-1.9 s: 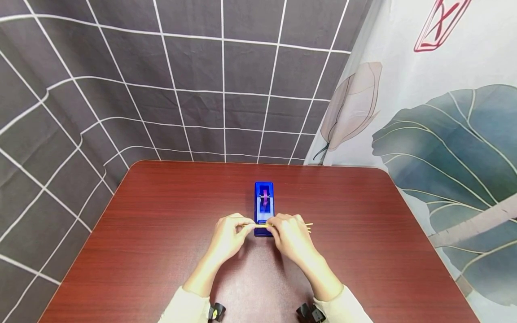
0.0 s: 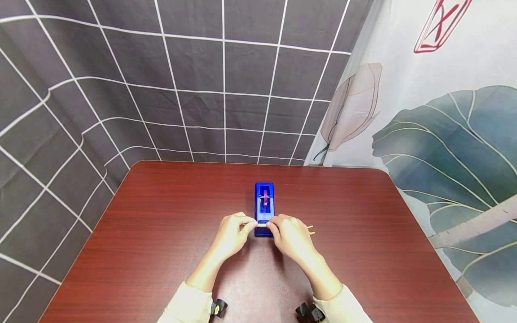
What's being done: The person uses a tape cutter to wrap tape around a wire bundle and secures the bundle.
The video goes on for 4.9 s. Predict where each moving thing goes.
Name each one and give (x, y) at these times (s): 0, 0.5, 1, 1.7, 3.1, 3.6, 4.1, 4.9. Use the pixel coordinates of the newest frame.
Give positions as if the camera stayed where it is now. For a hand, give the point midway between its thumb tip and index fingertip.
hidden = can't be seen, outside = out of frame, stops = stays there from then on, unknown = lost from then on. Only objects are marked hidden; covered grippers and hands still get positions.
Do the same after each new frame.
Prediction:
yellow wire bundle: (265, 225) (265, 224) (267, 225) (267, 223) (267, 224) (267, 226) (267, 233) (268, 242)
left hand: (260, 226) (260, 226) (261, 225) (258, 225) (263, 223) (263, 225) (263, 234) (262, 244)
right hand: (273, 228) (272, 228) (272, 228) (273, 226) (275, 225) (276, 227) (275, 235) (274, 246)

